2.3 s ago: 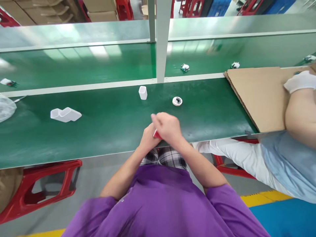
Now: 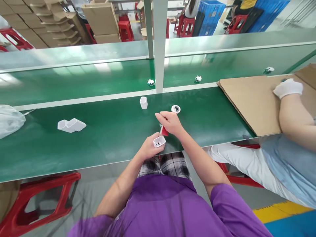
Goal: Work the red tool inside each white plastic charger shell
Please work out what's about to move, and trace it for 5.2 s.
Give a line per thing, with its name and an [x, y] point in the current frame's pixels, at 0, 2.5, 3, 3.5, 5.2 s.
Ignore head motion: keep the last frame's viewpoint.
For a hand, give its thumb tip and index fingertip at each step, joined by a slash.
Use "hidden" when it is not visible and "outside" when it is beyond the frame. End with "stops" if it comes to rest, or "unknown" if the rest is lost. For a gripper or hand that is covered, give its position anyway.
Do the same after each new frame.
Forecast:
red tool: [164, 131] [162, 131] [169, 124] [164, 127] hidden
white plastic charger shell: [159, 142] hidden hidden [159, 135] hidden
right hand: [153, 117]/[163, 125] [157, 114]/[164, 123] [162, 115]/[166, 124] [161, 114]/[168, 124] unknown

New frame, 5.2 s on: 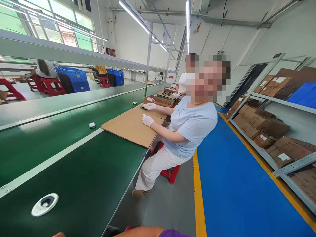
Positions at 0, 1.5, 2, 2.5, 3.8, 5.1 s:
red tool: hidden hidden outside outside [52, 215] [92, 200]

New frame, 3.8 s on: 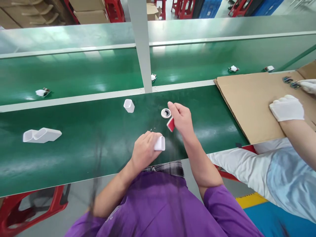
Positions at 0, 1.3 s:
red tool: [171, 124] [182, 134]
white plastic charger shell: [159, 144] [72, 124]
white plastic charger shell: [129, 106] [133, 116]
left hand: [160, 140]/[161, 137] [141, 119]/[137, 110]
right hand: [163, 106]/[172, 120] [180, 116]/[186, 128]

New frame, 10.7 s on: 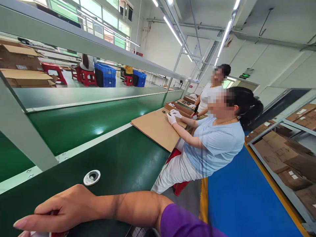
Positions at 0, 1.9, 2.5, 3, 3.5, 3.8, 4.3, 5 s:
red tool: hidden hidden hidden outside [68, 217] [72, 205] outside [64, 227]
white plastic charger shell: hidden hidden hidden outside [70, 236] [75, 229] outside outside

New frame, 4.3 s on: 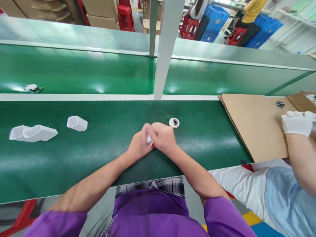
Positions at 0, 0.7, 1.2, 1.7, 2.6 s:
red tool: [153, 144] [160, 136] [166, 130] [153, 147] [154, 137]
left hand: [155, 140]/[153, 132] [157, 145]/[157, 138] [156, 147]/[156, 140] [156, 145]/[156, 138] [155, 142]/[155, 136]
right hand: [156, 112]/[164, 126] [157, 114]/[164, 128] [157, 113]/[166, 126] [151, 117]/[161, 128] [152, 117]/[161, 128]

